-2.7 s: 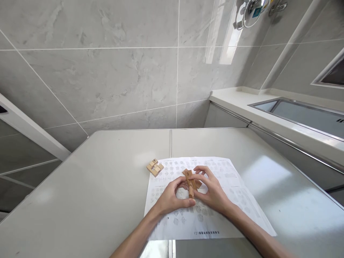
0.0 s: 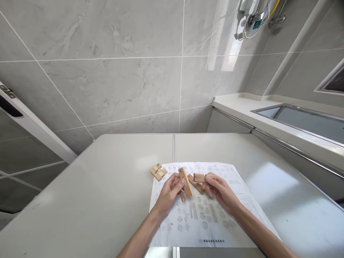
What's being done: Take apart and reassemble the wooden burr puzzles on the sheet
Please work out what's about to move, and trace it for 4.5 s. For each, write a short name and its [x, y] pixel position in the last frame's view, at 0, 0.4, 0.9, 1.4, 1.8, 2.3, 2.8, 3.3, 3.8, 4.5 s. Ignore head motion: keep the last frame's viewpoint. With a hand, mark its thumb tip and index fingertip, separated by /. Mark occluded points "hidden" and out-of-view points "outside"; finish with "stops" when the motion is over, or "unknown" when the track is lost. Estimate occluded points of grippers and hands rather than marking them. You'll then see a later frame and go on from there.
dark wooden slat with closed slot: [185, 182] [185, 188] [183, 190] [184, 193] [187, 198] [184, 201] [160, 199] [153, 195] stops
dark wooden slat with side notch: [197, 186] [197, 186] [197, 186] [197, 186] [191, 193] [187, 197] [162, 193] [156, 188] stops
dark wooden slat with side notch: [203, 178] [206, 173] [201, 175] [197, 181] [193, 190] [189, 195] [163, 190] [160, 182] stops
left hand: [186, 180]/[186, 181] [187, 186]/[181, 170] [184, 189]/[187, 183] [183, 190]/[187, 185] [200, 203]/[192, 182] [192, 204]/[190, 184] [167, 195]/[159, 182] [151, 169]/[146, 166] [146, 160]/[146, 162] [147, 162]/[147, 164]
right hand: [206, 176]/[206, 186] [206, 174]/[206, 177] [206, 173]/[205, 177] [203, 180]/[201, 182] [197, 189]/[195, 191] [197, 189]/[192, 188] [197, 189]/[192, 190] [198, 189]/[193, 192] [198, 189]/[195, 193] [201, 184]/[201, 190]

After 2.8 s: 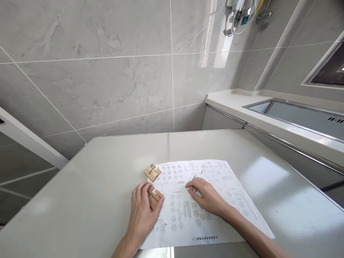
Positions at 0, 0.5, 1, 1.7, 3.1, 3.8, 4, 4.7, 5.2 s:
dark wooden slat with closed slot: [152, 202] [144, 198] stops
dark wooden slat with side notch: [155, 196] [148, 191] stops
dark wooden slat with side notch: [157, 192] [152, 184] stops
left hand: [161, 197]/[152, 184] [143, 171]/[139, 169] [139, 163]/[139, 164] [140, 164]/[140, 166] stops
right hand: [191, 189]/[186, 190] [191, 189]/[187, 192] [191, 189]/[189, 193] [194, 184]/[194, 190] stops

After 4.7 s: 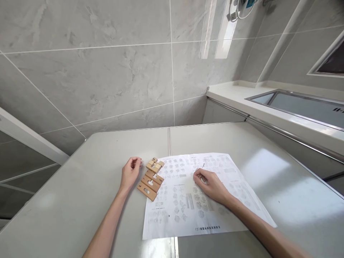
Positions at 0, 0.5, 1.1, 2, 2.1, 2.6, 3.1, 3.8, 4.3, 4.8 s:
pale notched wooden puzzle piece: [152, 168] [152, 168] [155, 168] [169, 174] [180, 179] [187, 186] [188, 179] [184, 175] [186, 174] [190, 180]
pale notched wooden puzzle piece: [159, 162] [159, 162] [160, 163] [175, 168] [186, 177] [198, 185] [197, 184] [199, 166] [192, 177] [189, 178]
pale notched wooden puzzle piece: [155, 165] [155, 165] [158, 165] [172, 170] [183, 178] [194, 187] stops
left hand: [141, 159]/[141, 161] [141, 159]/[142, 161] [152, 163]/[150, 161] [178, 173]/[171, 160] [190, 183]/[185, 166] [197, 201]/[189, 176] [197, 190]/[186, 167] [193, 183]/[183, 166] [196, 187]/[186, 168] [198, 194]/[191, 173]
right hand: [195, 176]/[196, 182] [195, 176]/[196, 182] [196, 177]/[195, 183] [196, 174]/[196, 179] [199, 169]/[199, 175] [199, 170]/[200, 176] [196, 191]/[200, 188] [202, 172]/[201, 168] [198, 173]/[193, 176] [196, 175]/[193, 176]

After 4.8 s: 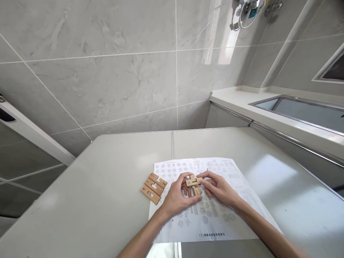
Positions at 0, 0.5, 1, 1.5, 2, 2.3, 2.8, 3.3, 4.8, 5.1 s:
pale notched wooden puzzle piece: [195, 184] [196, 185] [196, 185] [196, 187] [197, 187] [196, 187] [194, 183] [184, 176] [200, 193] [202, 196]
pale notched wooden puzzle piece: [193, 182] [194, 183] [194, 182] [194, 184] [195, 184] [194, 184] [193, 179] [183, 172] [200, 188] [201, 192]
left hand: [203, 198]/[195, 177] [205, 200]/[196, 178] [205, 200]/[197, 178] [204, 202]/[197, 179] [204, 202]/[197, 180] [204, 201]/[197, 180] [203, 196]/[194, 175] [193, 181]/[184, 168] [207, 209]/[200, 182] [210, 216]/[205, 185]
right hand: [200, 179]/[197, 180] [200, 180]/[198, 182] [201, 179]/[199, 181] [201, 179]/[199, 182] [200, 180]/[198, 182] [201, 180]/[198, 182] [203, 173]/[200, 175] [198, 197]/[198, 190] [204, 189]/[205, 184] [205, 197]/[202, 188]

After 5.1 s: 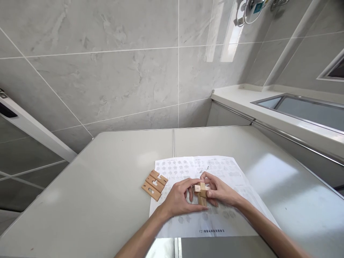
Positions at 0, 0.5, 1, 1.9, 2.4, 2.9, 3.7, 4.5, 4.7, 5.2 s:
dark wooden slat with closed slot: [151, 191] [151, 191] [151, 191] [151, 191] [151, 191] [158, 191] hidden [191, 184] [188, 181] [183, 176]
dark wooden slat with side notch: [155, 184] [155, 184] [155, 184] [155, 184] [155, 184] [160, 184] [168, 180] [199, 177] [199, 177] [197, 181]
dark wooden slat with side notch: [159, 177] [159, 177] [159, 177] [159, 177] [159, 177] [163, 177] [169, 174] [202, 177] stops
pale notched wooden puzzle piece: [203, 193] [197, 184] [198, 183] [227, 158] [230, 159] stops
pale notched wooden puzzle piece: [202, 188] [195, 182] [196, 183] [229, 158] [232, 159] stops
pale notched wooden puzzle piece: [203, 190] [197, 182] [198, 183] [227, 159] stops
left hand: [211, 212]/[206, 182] [206, 197]/[199, 175] [204, 196]/[200, 172] [194, 181]/[196, 178] [185, 185]/[189, 185] [165, 187]/[157, 171] [169, 182]/[165, 169] [202, 198]/[196, 167] [197, 200]/[191, 169] [190, 190]/[185, 167]
right hand: [206, 194]/[202, 185] [201, 179]/[204, 189] [203, 176]/[206, 191] [228, 158]/[226, 161] [209, 163]/[209, 174] [202, 170]/[203, 179] [201, 171]/[202, 180] [200, 173]/[201, 179] [199, 178]/[200, 181] [201, 193]/[201, 185]

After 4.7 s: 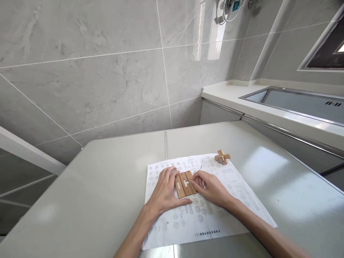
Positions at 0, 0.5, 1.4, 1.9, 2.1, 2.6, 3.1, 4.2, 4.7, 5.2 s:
dark wooden slat with closed slot: [179, 186] [174, 182] [164, 169] [166, 170] [166, 169] [171, 175] [172, 176] [177, 177] stops
dark wooden slat with side notch: [185, 184] [182, 191] stops
dark wooden slat with side notch: [191, 182] [192, 183] [194, 179] [193, 176] [192, 175] [185, 182] [185, 183] [188, 182] [186, 184] [186, 185]
left hand: [192, 204]/[183, 173] [183, 194]/[177, 171] [155, 163]/[167, 162] [158, 164]/[169, 163] [158, 164]/[168, 162] [173, 177]/[172, 165] [177, 183]/[175, 165] [184, 186]/[180, 167] [185, 187]/[183, 171] [183, 186]/[183, 171]
right hand: [193, 181]/[194, 184] [195, 197]/[195, 188] [197, 188]/[196, 183] [202, 181]/[198, 176] [200, 178]/[198, 179] [193, 182]/[196, 191] [194, 183]/[198, 191] [195, 181]/[199, 191] [195, 185]/[201, 192] [194, 185]/[200, 194]

